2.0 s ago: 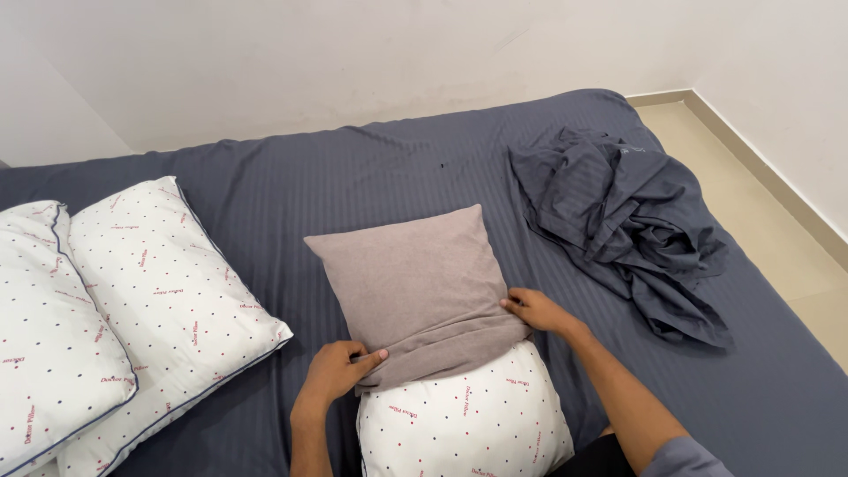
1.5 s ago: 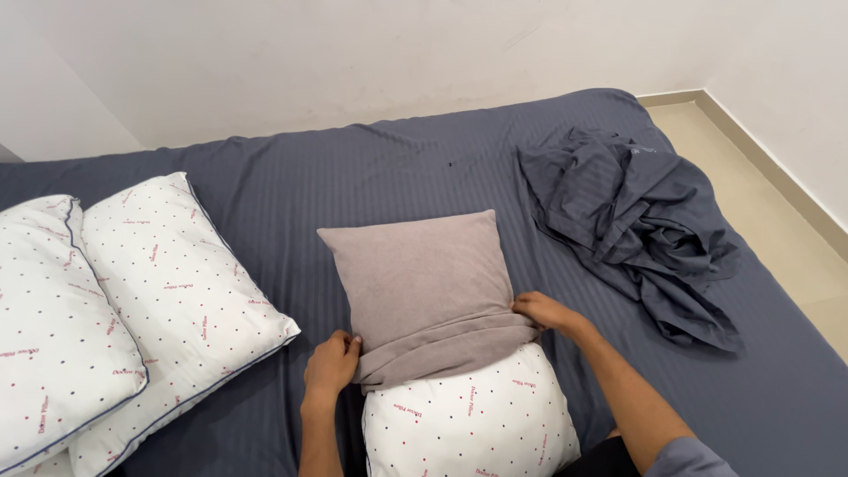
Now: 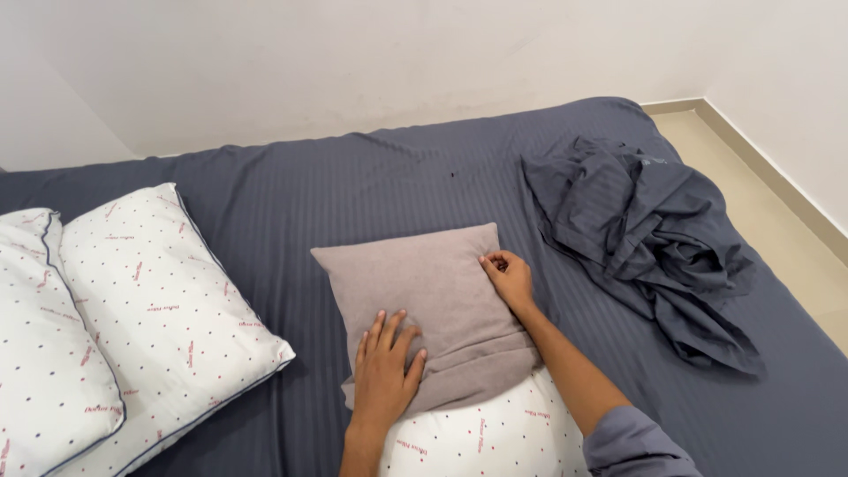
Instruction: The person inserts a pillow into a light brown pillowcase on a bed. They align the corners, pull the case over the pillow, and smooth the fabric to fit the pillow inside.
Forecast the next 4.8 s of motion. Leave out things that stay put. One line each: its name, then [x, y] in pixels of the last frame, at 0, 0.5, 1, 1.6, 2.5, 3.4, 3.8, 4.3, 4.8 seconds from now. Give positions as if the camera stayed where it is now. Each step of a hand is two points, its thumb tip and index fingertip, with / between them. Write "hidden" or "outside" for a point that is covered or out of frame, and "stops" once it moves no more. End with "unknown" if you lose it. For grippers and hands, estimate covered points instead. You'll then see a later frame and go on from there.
light brown pillowcase: [424, 315] [431, 319] [438, 328] [433, 317] [437, 269] [439, 281] [435, 282] [433, 278] [443, 295]
white dotted pillow: [466, 427] [472, 436] [487, 467] [479, 444] [461, 384] [466, 402] [467, 402] [461, 392] [478, 420]
left hand: [422, 352]/[416, 332] [426, 357]/[415, 340] [465, 412]/[453, 415] [402, 397]/[365, 383] [387, 383]/[366, 362] [412, 374]/[400, 365] [379, 369]/[366, 358] [369, 360]/[370, 350] [400, 381]/[409, 366]
right hand: [483, 258]/[488, 257] [542, 295]/[559, 266] [493, 381]/[494, 375] [510, 344]/[528, 322] [501, 344]/[512, 300] [491, 354]/[490, 344] [514, 339]/[515, 324] [520, 334]/[530, 316] [523, 358]/[502, 319]

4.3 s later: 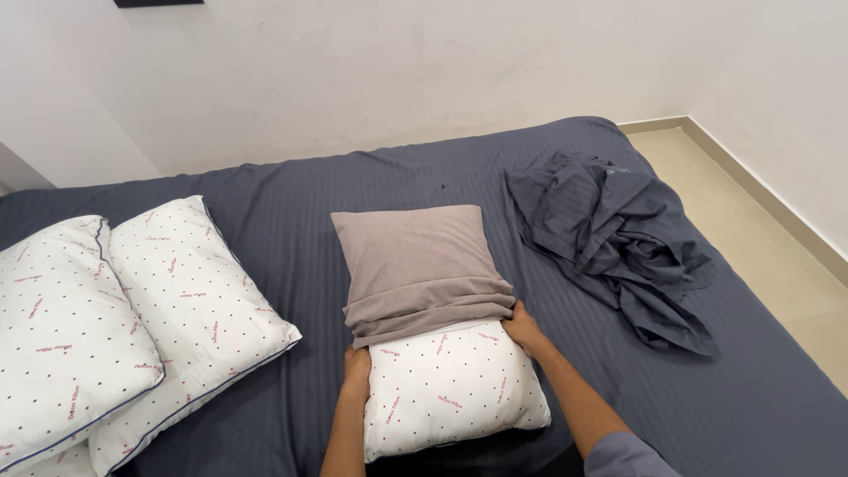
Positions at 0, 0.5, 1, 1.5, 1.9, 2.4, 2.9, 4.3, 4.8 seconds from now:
light brown pillowcase: [420, 272] [421, 277] [415, 281] [418, 282] [420, 282] [423, 287] [415, 292] stops
white dotted pillow: [445, 371] [450, 380] [443, 387] [444, 387] [449, 391] [456, 397] [453, 409] [451, 414] [463, 408]
left hand: [364, 342]/[365, 335] [385, 348]/[391, 334] [386, 340]/[383, 326] [383, 336]/[375, 347] [394, 358]/[382, 341] [396, 353]/[394, 354] [386, 341]/[380, 342] [380, 354]/[379, 351] [359, 338]/[356, 337]
right hand: [496, 319]/[507, 305] [491, 331]/[472, 297] [467, 341]/[469, 337] [492, 323]/[493, 318] [505, 315]/[511, 310] [515, 318]/[517, 301] [455, 344]/[457, 342] [445, 357]/[450, 359] [507, 284]/[509, 280]

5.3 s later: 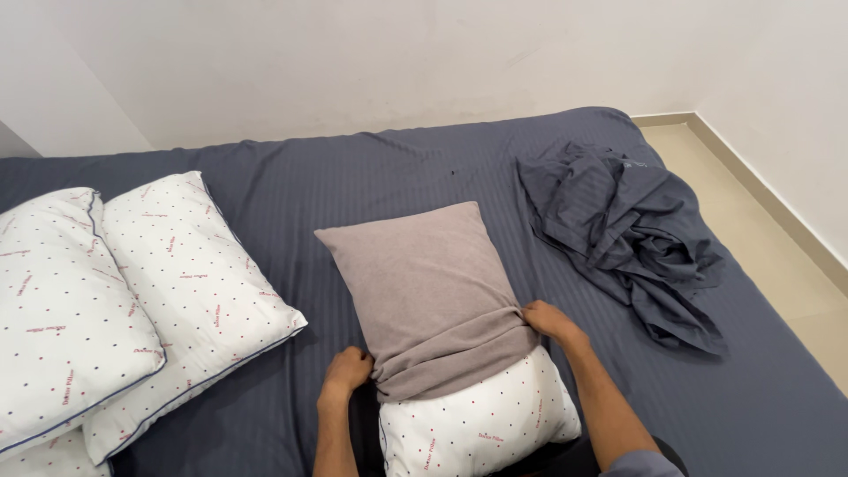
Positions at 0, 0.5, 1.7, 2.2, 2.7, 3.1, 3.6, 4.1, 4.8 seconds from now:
light brown pillowcase: [427, 295] [423, 267] [418, 283] [427, 288] [438, 297] [437, 297] [435, 300] [434, 299] [442, 230]
white dotted pillow: [470, 412] [448, 396] [453, 402] [461, 413] [455, 417] [456, 416] [453, 419] [473, 432] [467, 364]
left hand: [367, 359]/[365, 364] [351, 313]/[349, 302] [426, 333]/[416, 318] [439, 345]/[423, 356] [384, 366]/[381, 362] [381, 360]/[374, 364] [379, 351]/[369, 371] [522, 345]/[464, 303] [422, 302]/[400, 273]
right hand: [523, 310]/[520, 316] [519, 278]/[504, 283] [475, 348]/[477, 341] [518, 362]/[506, 340] [528, 372]/[514, 354] [506, 325]/[514, 322] [512, 334]/[512, 334] [527, 290]/[492, 300] [547, 287]/[529, 270]

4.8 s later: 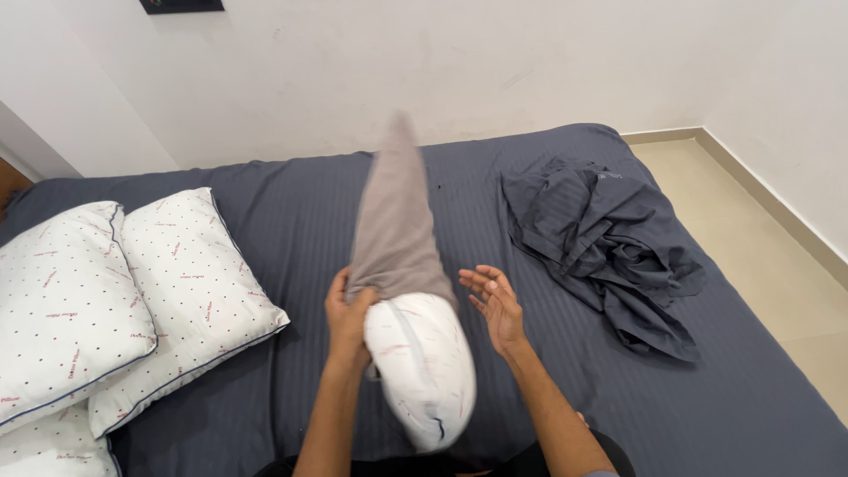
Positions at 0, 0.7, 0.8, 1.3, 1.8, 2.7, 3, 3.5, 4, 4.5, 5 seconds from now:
light brown pillowcase: [398, 232] [393, 264] [399, 266] [412, 280] [404, 282] [412, 298] [405, 295] [405, 295] [408, 293] [409, 293] [419, 299]
white dotted pillow: [417, 355] [415, 368] [420, 372] [436, 384] [431, 389] [434, 417] [426, 411] [426, 411] [429, 417] [438, 410] [440, 417]
left hand: [375, 296]/[362, 271] [381, 341]/[376, 323] [379, 339]/[374, 319] [348, 364]/[333, 340] [395, 358]/[388, 331] [377, 376]/[360, 366] [380, 357]/[379, 352] [395, 348]/[394, 345] [397, 364]/[392, 348] [355, 338]/[352, 339] [349, 353]/[348, 361]
right hand: [489, 283]/[478, 269] [457, 318]/[449, 303] [454, 319]/[445, 312] [508, 334]/[521, 302] [453, 332]/[452, 323] [475, 343]/[494, 344] [437, 342]/[441, 327] [421, 354]/[420, 329] [423, 354]/[426, 354] [485, 297]/[494, 284] [504, 319]/[507, 325]

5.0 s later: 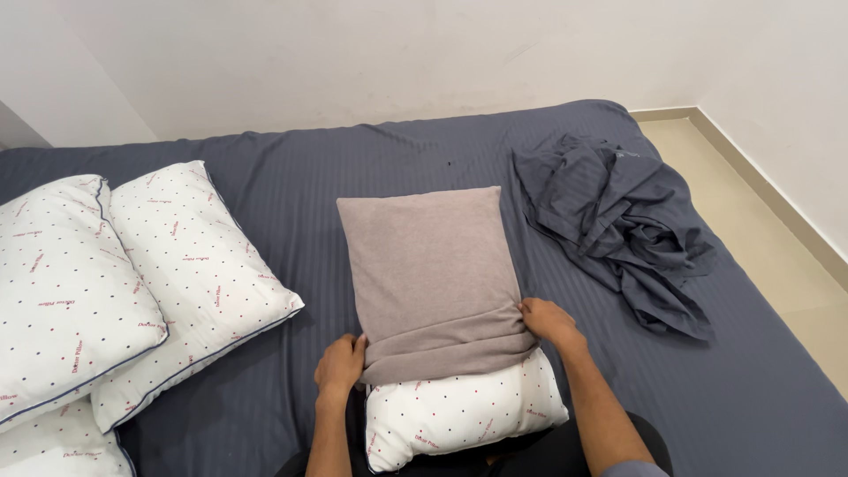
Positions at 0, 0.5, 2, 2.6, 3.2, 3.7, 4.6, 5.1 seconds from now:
light brown pillowcase: [433, 284] [432, 289] [432, 291] [416, 271] [411, 266] [412, 261] [416, 280] [416, 282]
white dotted pillow: [458, 403] [464, 410] [466, 412] [446, 381] [452, 377] [444, 371] [456, 400] [449, 409]
left hand: [362, 340]/[360, 348] [368, 352]/[366, 360] [398, 337]/[375, 326] [358, 315]/[344, 323] [430, 357]/[424, 323] [360, 343]/[357, 322] [418, 383]/[417, 352] [419, 356]/[411, 354]
right hand: [522, 304]/[522, 309] [522, 309]/[522, 311] [483, 295]/[511, 285] [484, 293]/[501, 297] [473, 332]/[465, 291] [500, 310]/[489, 288] [461, 339]/[461, 330] [443, 342]/[445, 329]

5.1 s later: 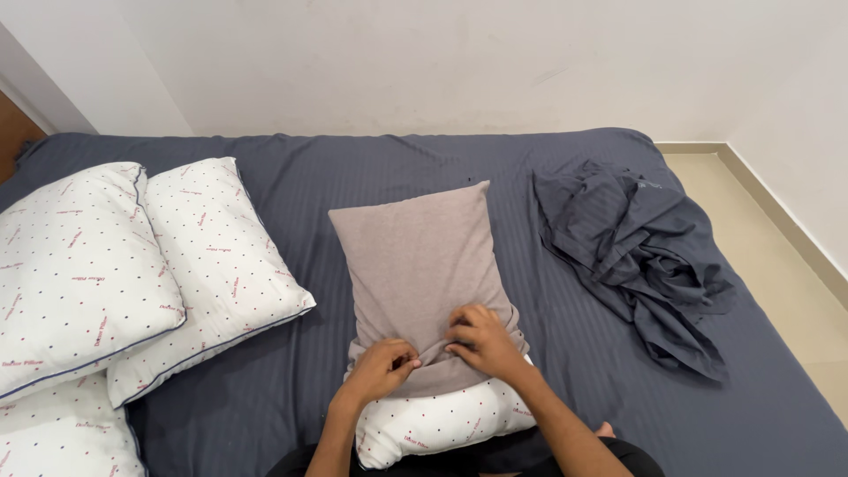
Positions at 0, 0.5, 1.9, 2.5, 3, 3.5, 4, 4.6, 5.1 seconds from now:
light brown pillowcase: [424, 286] [418, 283] [406, 277] [461, 225] [450, 284] [445, 285] [451, 291] [434, 257] [436, 267]
white dotted pillow: [445, 415] [441, 404] [384, 399] [426, 365] [454, 396] [454, 402] [456, 404] [451, 362] [451, 382]
left hand: [420, 359]/[413, 357] [368, 327]/[361, 333] [467, 306]/[433, 254] [393, 262]/[382, 239] [403, 321]/[394, 298] [420, 336]/[415, 339] [401, 319]/[382, 306] [392, 296]/[373, 277] [414, 317]/[392, 337]
right hand: [445, 348]/[448, 335] [454, 319]/[458, 311] [486, 319]/[465, 304] [521, 272]/[521, 253] [472, 315]/[470, 309] [477, 319]/[486, 315] [502, 305]/[524, 304] [483, 295]/[494, 275] [476, 319]/[485, 318]

